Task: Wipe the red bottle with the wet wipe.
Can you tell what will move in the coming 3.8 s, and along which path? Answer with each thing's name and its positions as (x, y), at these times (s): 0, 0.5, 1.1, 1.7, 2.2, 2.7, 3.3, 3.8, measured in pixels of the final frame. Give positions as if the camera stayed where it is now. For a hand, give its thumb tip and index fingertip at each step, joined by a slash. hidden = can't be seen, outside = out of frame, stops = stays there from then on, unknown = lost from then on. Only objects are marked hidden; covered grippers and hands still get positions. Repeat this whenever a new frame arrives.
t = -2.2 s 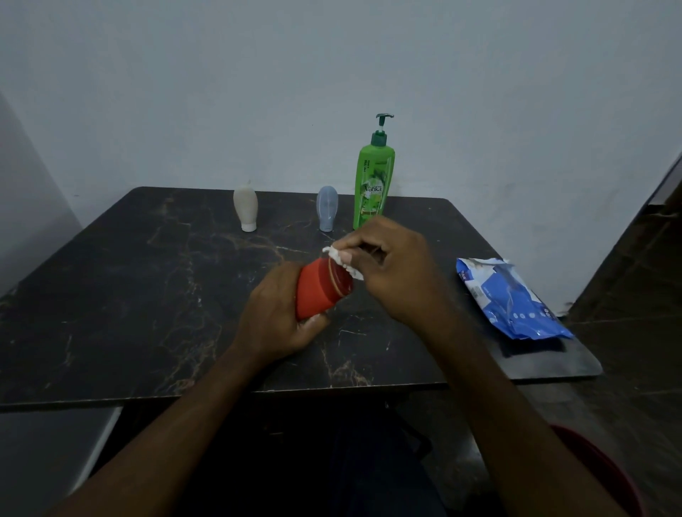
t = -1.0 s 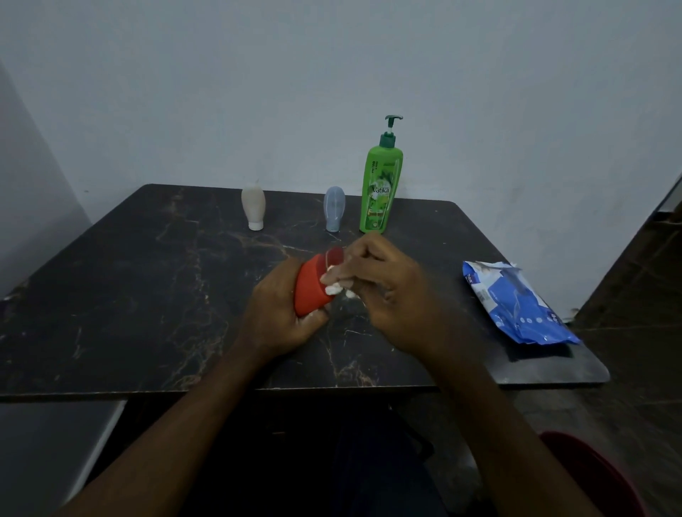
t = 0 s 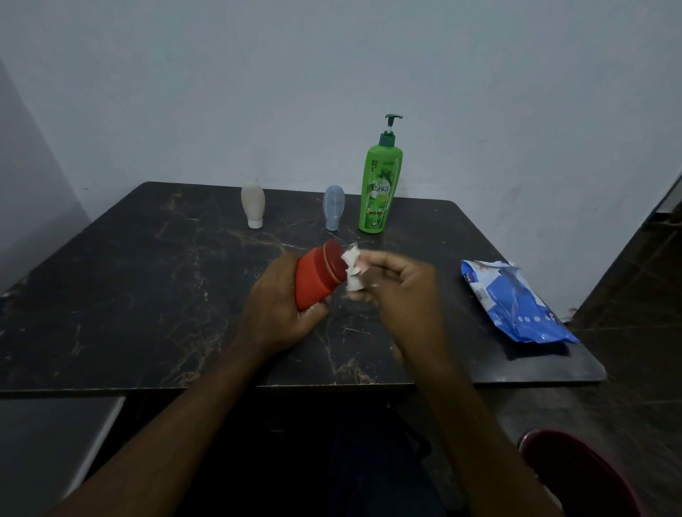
red shampoo bottle: (304, 286) (299, 283) (298, 282) (249, 261) (261, 262) stops
crumpled white wet wipe: (353, 268) (327, 275) (323, 276) (348, 298) (316, 273) (290, 283) (318, 271) (314, 276)
left hand: (329, 297)/(309, 267) (334, 293)/(308, 261) (331, 291)/(309, 259) (224, 234)/(263, 245) (245, 236)/(275, 253) (257, 242)/(275, 252) (260, 243)/(273, 254) (265, 243)/(274, 252)
right hand: (359, 265)/(354, 251) (344, 277)/(342, 270) (335, 284)/(333, 275) (356, 291)/(351, 277) (324, 267)/(324, 254) (295, 273)/(293, 272) (323, 270)/(323, 268) (314, 275)/(315, 273)

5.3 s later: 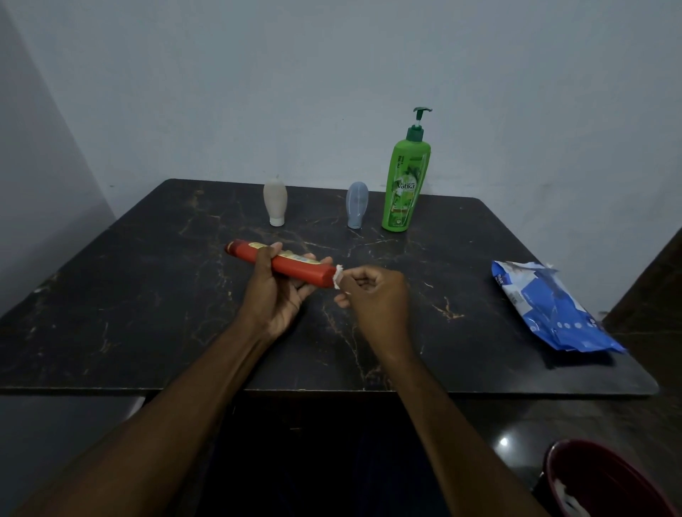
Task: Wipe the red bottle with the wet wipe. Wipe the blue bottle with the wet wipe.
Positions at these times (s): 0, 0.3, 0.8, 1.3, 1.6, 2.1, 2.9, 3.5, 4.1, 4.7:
red shampoo bottle: (281, 263) (283, 265) (281, 262) (284, 262) (284, 263) (304, 262) (319, 184) stops
crumpled white wet wipe: (338, 276) (336, 279) (314, 281) (321, 294) (334, 283) (340, 277) (322, 217) (347, 221) (350, 221) (369, 213)
left hand: (288, 244)/(296, 249) (290, 244)/(297, 250) (287, 245)/(295, 249) (290, 244)/(297, 248) (289, 244)/(296, 251) (315, 248)/(315, 244) (318, 162)/(312, 146) (321, 167)/(318, 152) (314, 170)/(318, 153) (368, 180)/(371, 165)
right hand: (341, 272)/(340, 275) (337, 274)/(336, 273) (339, 288)/(318, 271) (322, 297)/(317, 296) (333, 285)/(332, 284) (345, 282)/(341, 271) (325, 213)/(322, 211) (348, 218)/(346, 221) (352, 219)/(351, 220) (375, 218)/(369, 216)

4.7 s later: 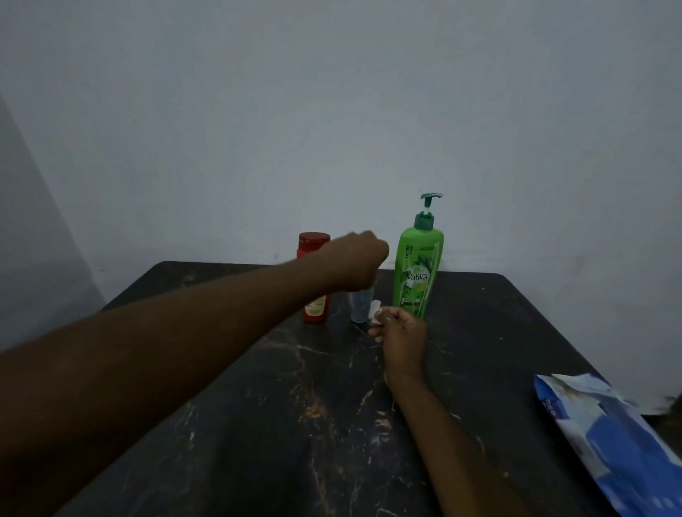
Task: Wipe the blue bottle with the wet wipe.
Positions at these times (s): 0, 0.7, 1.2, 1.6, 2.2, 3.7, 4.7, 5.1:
small pale blue bottle: (360, 297) (364, 319) (375, 433) (370, 421) (372, 449) (376, 449) (379, 457) (379, 458)
crumpled white wet wipe: (374, 311) (394, 318) (401, 428) (393, 458) (402, 466) (372, 479) (412, 462) (410, 468)
left hand: (371, 274)/(374, 256) (363, 306)/(362, 297) (357, 422)/(356, 419) (396, 498)/(366, 423) (351, 463)/(348, 444) (355, 496)/(353, 454) (356, 505)/(354, 464) (355, 508)/(353, 469)
right hand: (381, 316)/(374, 316) (395, 325)/(390, 321) (408, 426)/(401, 421) (399, 457)/(396, 452) (410, 468)/(414, 466) (380, 476)/(372, 469) (424, 463)/(418, 464) (422, 462)/(416, 463)

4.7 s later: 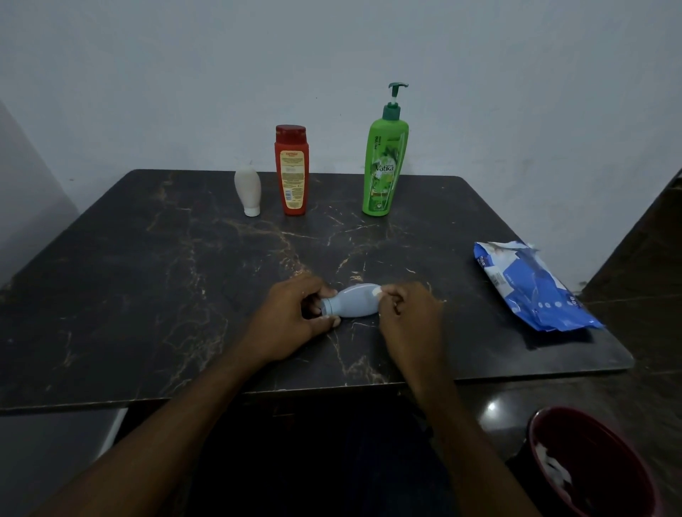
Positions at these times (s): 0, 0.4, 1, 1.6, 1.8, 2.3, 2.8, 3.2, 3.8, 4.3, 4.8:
small pale blue bottle: (353, 301) (353, 301) (352, 300) (339, 304) (352, 301) (352, 301) (358, 297) (354, 285) (348, 278) (351, 281) (350, 290)
crumpled white wet wipe: (377, 293) (375, 296) (376, 284) (338, 295) (374, 281) (363, 284) (390, 289) (386, 269) (332, 287) (343, 289) (360, 283)
left hand: (337, 320)/(334, 295) (336, 322)/(334, 298) (335, 321)/(336, 297) (330, 321)/(329, 301) (331, 322)/(331, 300) (327, 324)/(334, 302) (331, 318)/(332, 299) (331, 306)/(333, 273) (331, 295)/(332, 278) (329, 298)/(332, 277) (332, 311)/(334, 281)
right hand: (385, 292)/(382, 294) (384, 290)/(380, 293) (385, 284)/(380, 278) (348, 298)/(341, 288) (384, 280)/(376, 274) (373, 290)/(370, 275) (401, 289)/(393, 286) (394, 268)/(390, 266) (349, 295)/(341, 281) (357, 295)/(350, 284) (372, 289)/(365, 282)

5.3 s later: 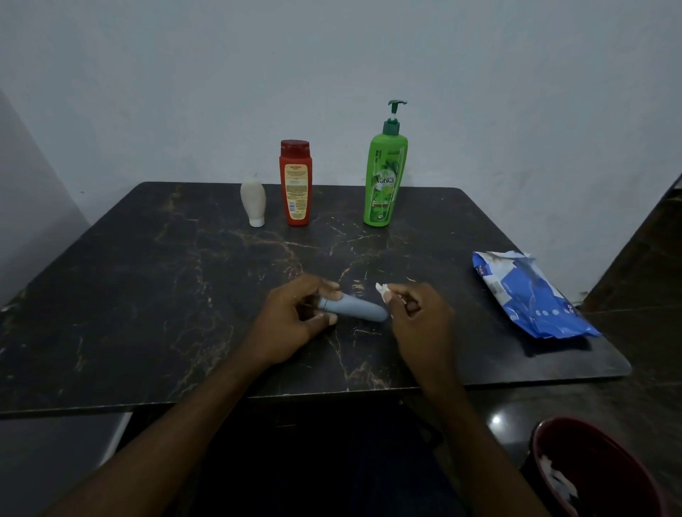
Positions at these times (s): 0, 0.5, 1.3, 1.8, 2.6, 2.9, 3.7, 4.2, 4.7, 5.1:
crumpled white wet wipe: (384, 291) (385, 298) (381, 305) (377, 301) (369, 304) (364, 299) (358, 298) (349, 303) (360, 302) (357, 303)
left hand: (330, 315)/(336, 292) (335, 324)/(336, 296) (342, 324)/(335, 302) (341, 327)/(336, 308) (344, 324)/(338, 306) (339, 327)/(336, 305) (337, 327)/(336, 305) (342, 329)/(341, 307) stops
right hand: (394, 294)/(393, 289) (398, 299)/(397, 294) (386, 302)/(383, 309) (385, 302)/(380, 309) (377, 303)/(373, 302) (377, 304)/(371, 302) (369, 304)/(364, 293) (361, 308)/(355, 296) (370, 306)/(363, 298) (367, 304)/(358, 293)

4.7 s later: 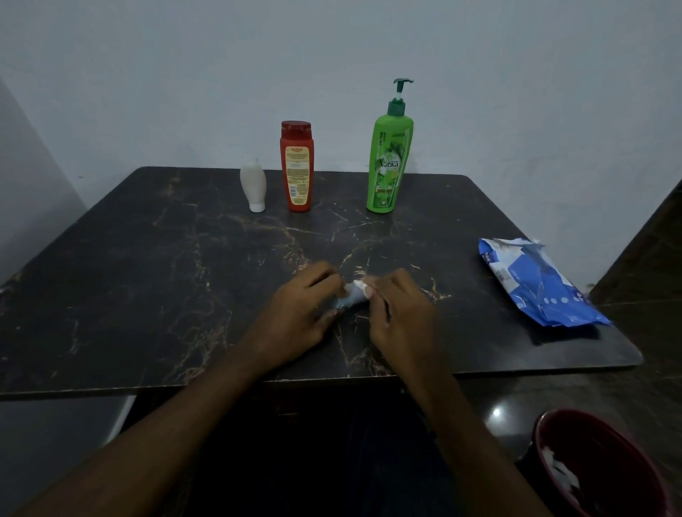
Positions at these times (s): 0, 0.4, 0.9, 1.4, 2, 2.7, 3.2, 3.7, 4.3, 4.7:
small pale blue bottle: (351, 295) (349, 296) (359, 290) (350, 291) (354, 290) (331, 289) (337, 290) (333, 298) (335, 298) (348, 303)
crumpled white wet wipe: (362, 287) (359, 287) (388, 282) (358, 291) (379, 280) (347, 308) (371, 283) (354, 293) (360, 291) (365, 281)
left hand: (339, 314)/(345, 291) (340, 314)/(345, 293) (340, 310)/(338, 289) (349, 308)/(334, 293) (340, 299)/(338, 274) (346, 295)/(325, 254) (342, 301)/(346, 273) (352, 305)/(334, 293) (352, 308)/(342, 297) (358, 314)/(350, 300)
right hand: (373, 291)/(365, 283) (369, 289)/(360, 277) (404, 282)/(395, 281) (369, 292)/(365, 286) (385, 286)/(381, 277) (351, 303)/(351, 308) (380, 284)/(380, 270) (367, 295)/(360, 287) (371, 299)/(368, 294) (368, 278)/(360, 282)

